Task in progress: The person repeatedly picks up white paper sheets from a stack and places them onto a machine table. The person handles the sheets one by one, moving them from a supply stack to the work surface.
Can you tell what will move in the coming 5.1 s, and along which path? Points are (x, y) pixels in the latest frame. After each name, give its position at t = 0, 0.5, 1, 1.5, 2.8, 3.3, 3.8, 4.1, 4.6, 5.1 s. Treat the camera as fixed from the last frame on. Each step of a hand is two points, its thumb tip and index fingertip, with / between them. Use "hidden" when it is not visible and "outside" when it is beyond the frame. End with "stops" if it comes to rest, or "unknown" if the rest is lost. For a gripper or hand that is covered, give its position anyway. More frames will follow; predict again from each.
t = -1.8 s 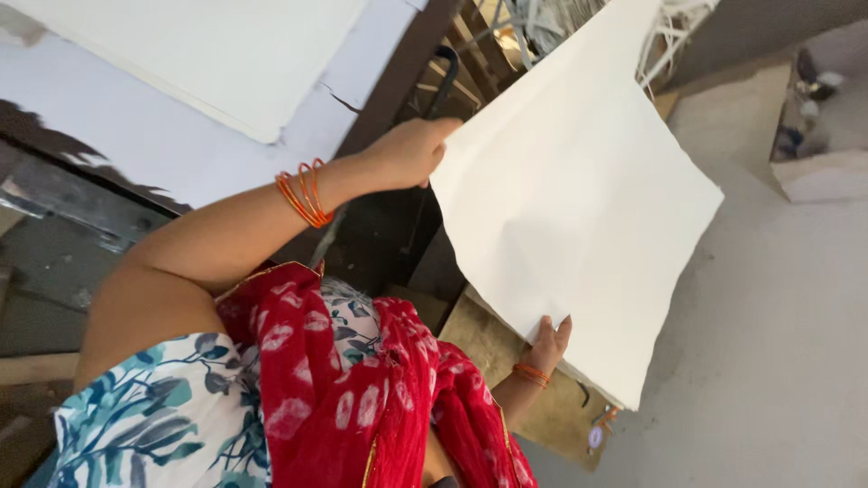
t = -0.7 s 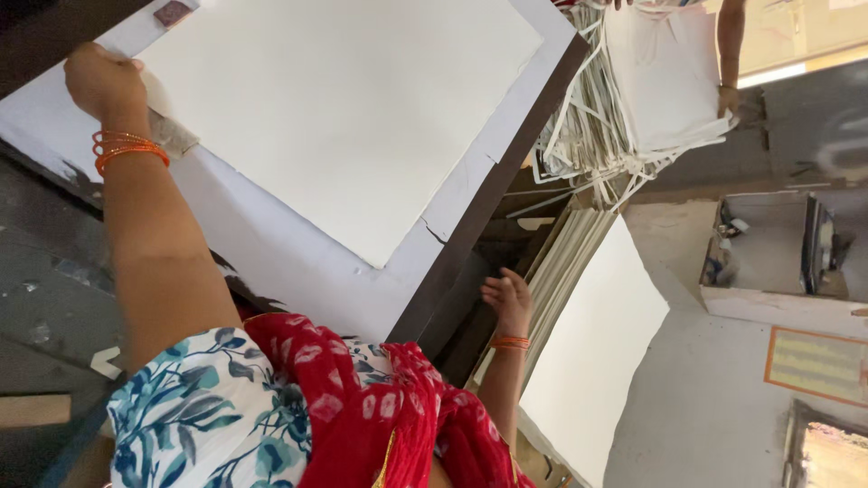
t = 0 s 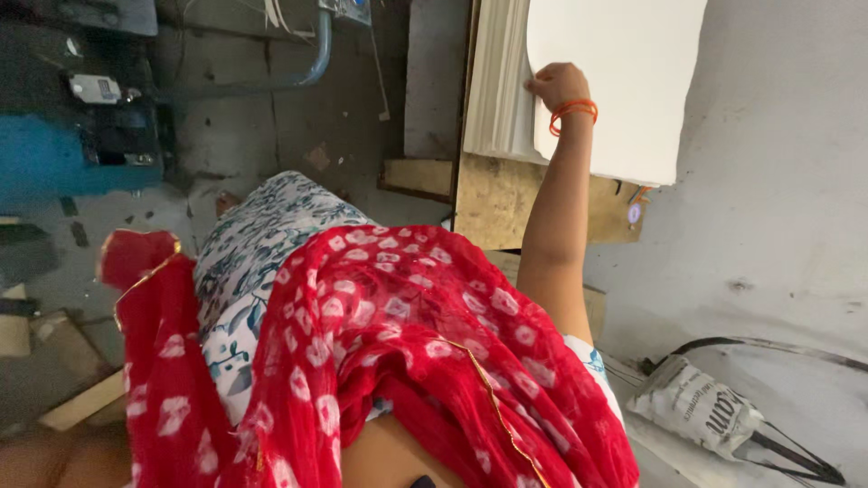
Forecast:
white paper sheet: (617, 68) (604, 54) (618, 44) (560, 40) outside hidden hidden hidden hidden outside
white paper sheet: hidden hidden hidden hidden (553, 2) outside (599, 9) (629, 4) outside outside
right hand: (525, 78)/(535, 79) (516, 61)/(518, 65) (525, 62)/(530, 69) (608, 189)/(616, 185) outside (520, 64)/(548, 58) (510, 29)/(511, 32) (522, 23)/(522, 26) (619, 119)/(633, 117) (538, 90)/(552, 69)

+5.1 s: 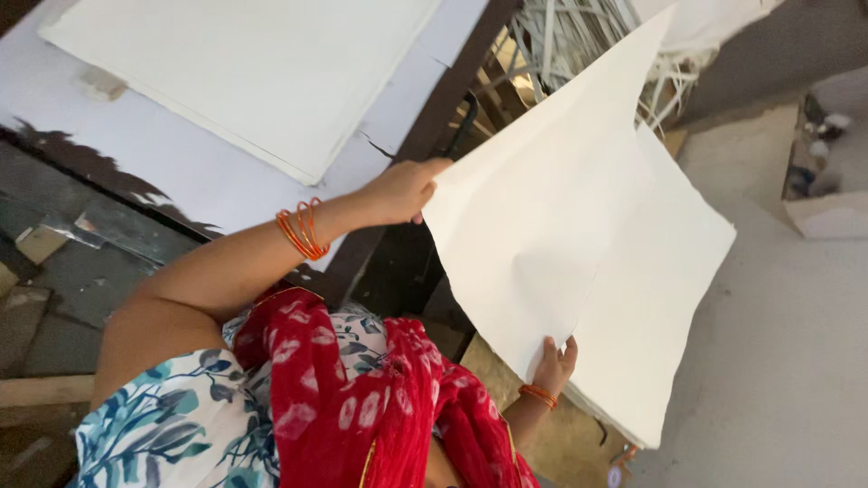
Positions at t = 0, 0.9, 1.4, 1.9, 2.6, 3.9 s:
white paper sheet: (542, 210) (316, 31) (241, 71) stops
white paper sheet: (658, 285) (658, 285) (634, 286) (620, 319) (637, 313) outside
left hand: (431, 184)/(447, 163) (123, 52)/(98, 46) unknown
right hand: (553, 337)/(567, 328) (440, 173)/(444, 165) (533, 296)/(557, 308) (548, 292)/(556, 296) (553, 288)/(562, 292) (458, 169)/(468, 157)

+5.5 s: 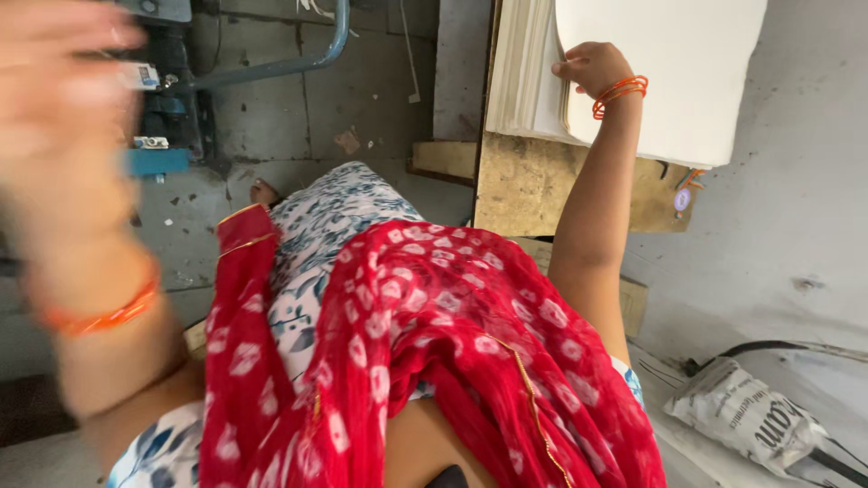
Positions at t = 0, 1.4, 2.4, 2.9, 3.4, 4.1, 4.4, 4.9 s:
white paper sheet: (662, 68) (596, 31) outside hidden hidden hidden hidden hidden
white paper sheet: hidden outside outside outside (659, 30) (686, 12) outside outside
left hand: (96, 86)/outside (408, 73)/(418, 51) outside unknown
right hand: (554, 67)/(567, 59) (579, 193)/(585, 176) outside (563, 50)/(575, 50) (558, 57)/(569, 57) (562, 37)/(570, 26) (661, 132)/(674, 125) (553, 98)/(568, 65)

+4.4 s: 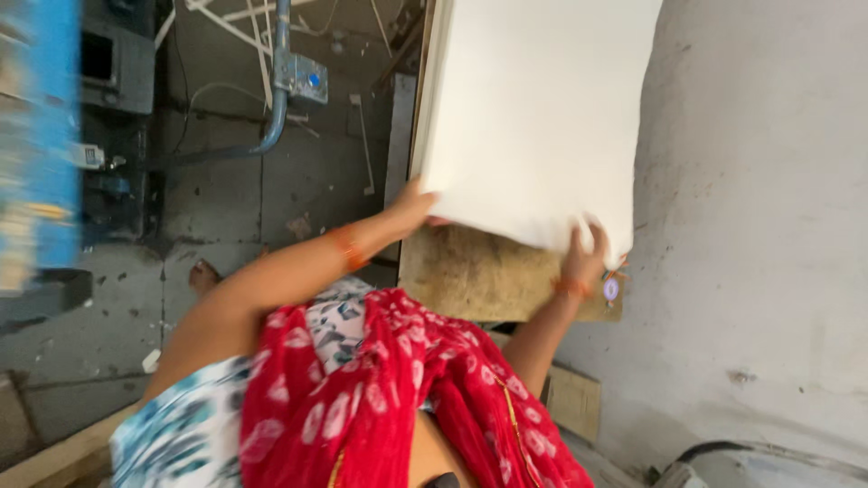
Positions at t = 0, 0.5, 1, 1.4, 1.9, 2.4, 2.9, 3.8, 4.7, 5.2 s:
white paper sheet: (536, 115) (356, 32) outside outside hidden hidden hidden outside outside hidden
white paper sheet: hidden (591, 76) (591, 76) (591, 76) (591, 76) (564, 128) (557, 131) (396, 48) outside outside
white paper sheet: hidden hidden hidden hidden hidden hidden hidden (581, 43) (581, 43) (575, 26)
left hand: (432, 195)/(443, 182) (129, 51)/(147, 30) outside outside unknown
right hand: (568, 225)/(581, 220) (458, 197)/(471, 172) (184, 33)/(183, 11) (210, 47)/(216, 31) (433, 130)/(469, 125) (435, 119)/(452, 123) (425, 112)/(442, 122) (464, 191)/(471, 177) outside (411, 92)/(450, 91)

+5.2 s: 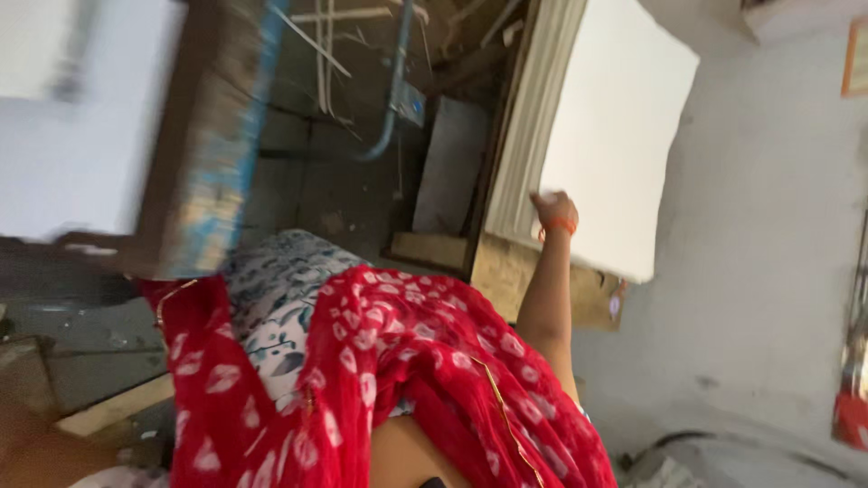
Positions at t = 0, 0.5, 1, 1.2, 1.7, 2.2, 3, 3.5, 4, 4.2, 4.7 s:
white paper sheet: (617, 136) (593, 183) (607, 176) (609, 166) (515, 158) outside outside hidden hidden hidden hidden
white paper sheet: hidden hidden hidden hidden (620, 149) (620, 149) (620, 149) (628, 127) (603, 156) (618, 154) (639, 148)
right hand: (528, 192)/(553, 194) (531, 175)/(543, 180) (544, 178)/(555, 188) (541, 180)/(558, 189) (582, 292)/(580, 287) (538, 138)/(548, 112) (337, 60)/(340, 44) (530, 173)/(555, 178) (530, 153)/(538, 159) (540, 148)/(543, 154) (545, 158)/(562, 161)

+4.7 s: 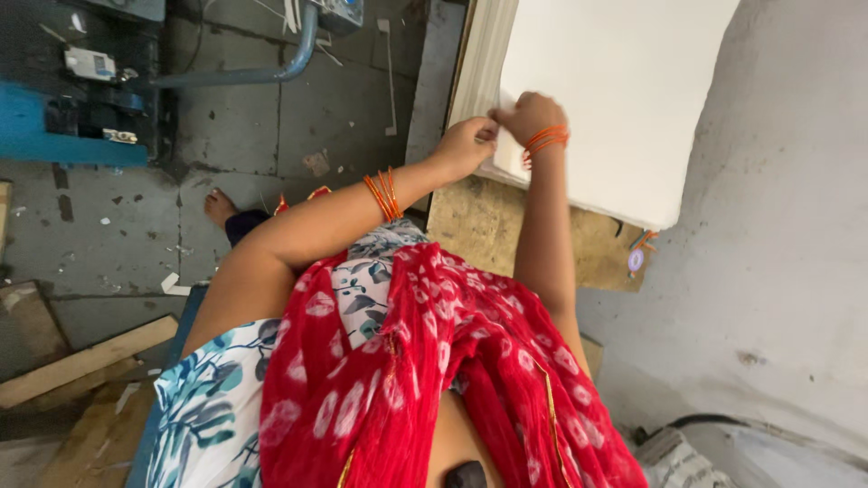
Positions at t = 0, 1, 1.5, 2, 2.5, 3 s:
white paper sheet: (610, 95) (620, 104) (614, 98) (610, 61) (544, 41) (552, 53)
left hand: (490, 142)/(492, 127) (509, 152)/(508, 129) (529, 146)/(531, 130) (508, 133)/(513, 111) (388, 118)/(396, 105) (385, 126)/(392, 110)
right hand: (494, 111)/(519, 114) (528, 114)/(531, 121) (526, 105)/(526, 114) (557, 119)/(551, 117) (638, 175)/(632, 190) (643, 176)/(639, 199)

